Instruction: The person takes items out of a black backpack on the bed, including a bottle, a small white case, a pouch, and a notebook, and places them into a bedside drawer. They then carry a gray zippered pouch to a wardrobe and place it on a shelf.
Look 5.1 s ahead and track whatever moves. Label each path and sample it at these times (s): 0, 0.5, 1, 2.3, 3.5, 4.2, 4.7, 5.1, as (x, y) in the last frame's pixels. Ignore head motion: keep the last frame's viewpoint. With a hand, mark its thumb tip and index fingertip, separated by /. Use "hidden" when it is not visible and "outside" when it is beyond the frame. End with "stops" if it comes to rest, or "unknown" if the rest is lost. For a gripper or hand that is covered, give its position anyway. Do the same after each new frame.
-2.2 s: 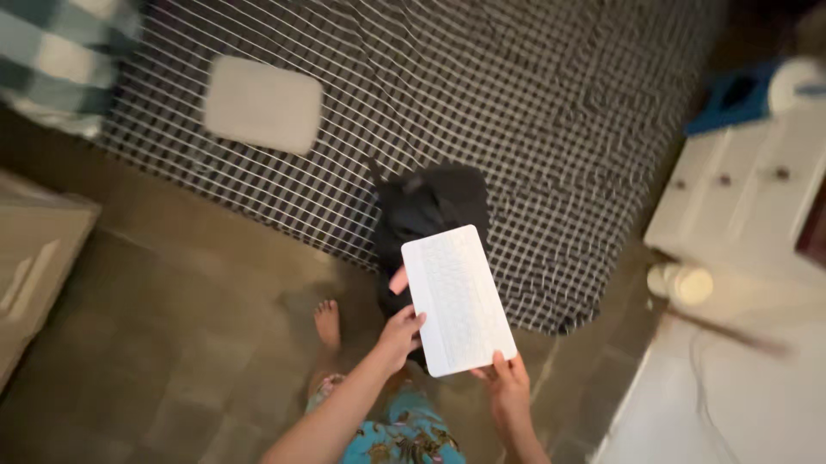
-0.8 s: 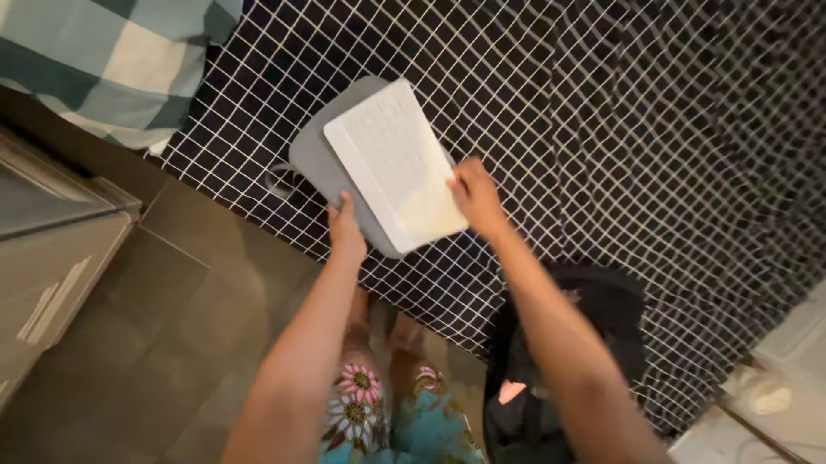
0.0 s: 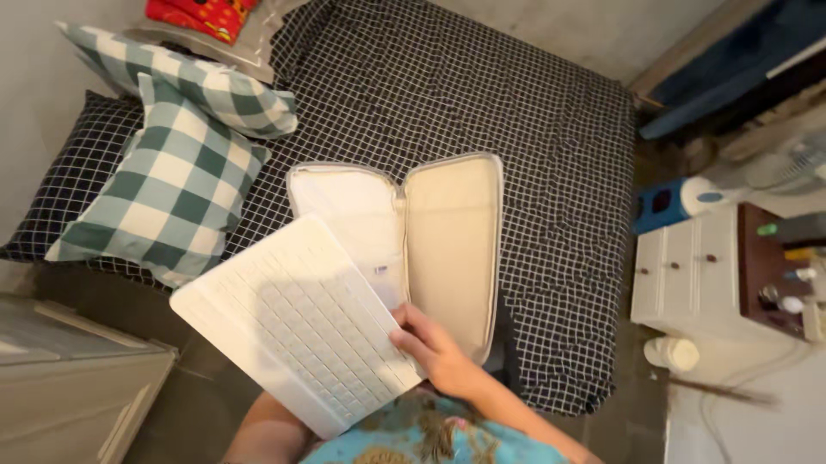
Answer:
white keyboard: (299, 325) (477, 247) (525, 212) (589, 278) (300, 244) (335, 318) (337, 312) (343, 302)
gray zippered pouch: (407, 251) (541, 286) (467, 261) (452, 286) (355, 328) (376, 381) (382, 380) (385, 380)
tablet with black cover: hidden hidden hidden hidden (498, 379) (482, 370) (498, 360) (549, 367)
left hand: (326, 294)/(354, 282) (465, 299)/(486, 299) (451, 309)/(469, 303) (406, 270)/(415, 276) (306, 391)/(311, 364) (345, 435)/(348, 418) (347, 431)/(352, 415) (347, 425)/(352, 405)
right hand: (397, 337)/(395, 341) (522, 299)/(508, 292) (536, 285)/(533, 274) (578, 220)/(574, 211) (543, 358)/(529, 352) (495, 352)/(492, 353) (513, 344)/(511, 345) (572, 382)/(571, 378)

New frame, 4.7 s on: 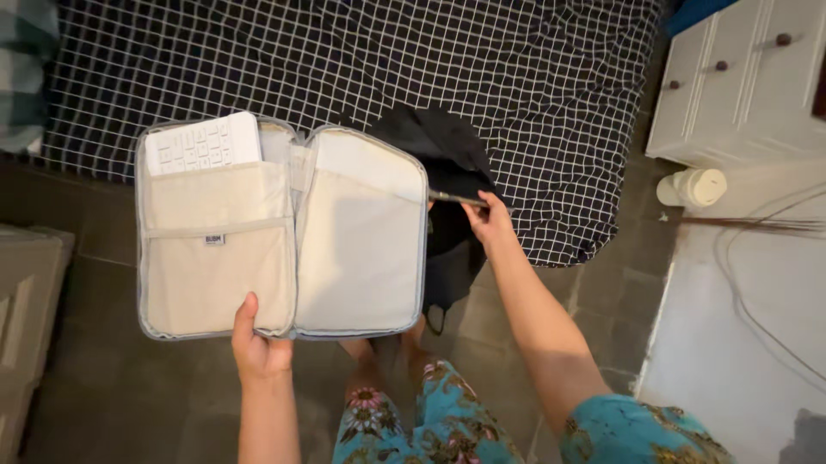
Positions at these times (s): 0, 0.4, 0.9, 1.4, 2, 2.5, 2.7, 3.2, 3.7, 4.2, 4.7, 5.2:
white keyboard: (204, 144) (189, 120) (308, 8) (383, 48) hidden hidden hidden hidden hidden hidden hidden hidden
gray zippered pouch: (287, 232) (279, 228) (367, 197) (390, 233) (464, 317) (418, 214) (434, 174) (356, 107) (286, 148) (351, 228) (353, 364) (443, 374)
tablet with black cover: (457, 198) (520, 194) (710, 338) (598, 385) (579, 396) (484, 143) hidden hidden hidden hidden hidden hidden
left hand: (249, 297)/(260, 279) (233, 290)/(247, 267) (286, 262)/(317, 232) (325, 317)/(360, 280) (361, 356)/(390, 281) (360, 293)/(378, 225) (348, 258)/(302, 142) (293, 164)/(359, 113) (244, 221)/(259, 122) (291, 296)/(247, 216) (340, 374)/(305, 317) (445, 379)/(431, 357)
right hand: (480, 178)/(478, 179) (553, 213)/(552, 210) outside (673, 214)/(626, 213) (514, 222)/(506, 191) outside (655, 410)/(771, 171) (429, 394)/(411, 346) (551, 407)/(535, 448) (695, 327)/(665, 384) (658, 352)/(612, 409) (413, 435)/(450, 411)

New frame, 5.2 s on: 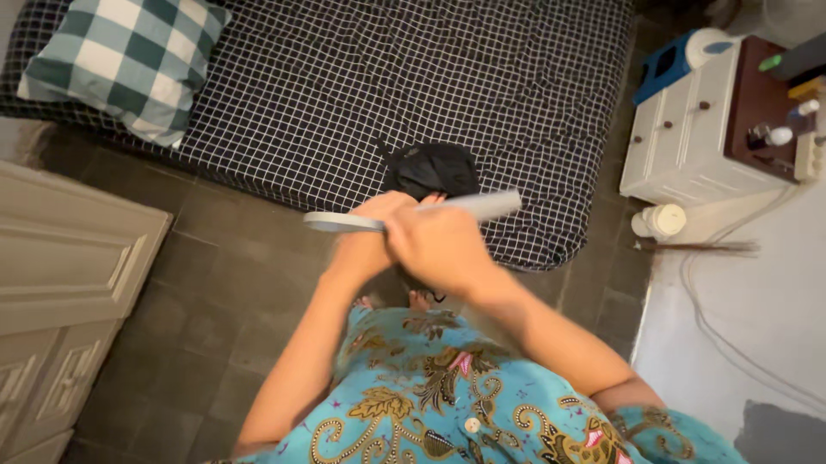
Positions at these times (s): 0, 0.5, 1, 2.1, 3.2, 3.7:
gray zippered pouch: (413, 214) (381, 213) (227, 257) outside outside outside
left hand: (416, 231)/(409, 215) (388, 247)/(398, 239) (234, 346)/(228, 321) outside outside outside
right hand: (395, 224)/(414, 226) (443, 179)/(416, 196) (275, 243)/(247, 195) outside (64, 405)/(67, 404) outside

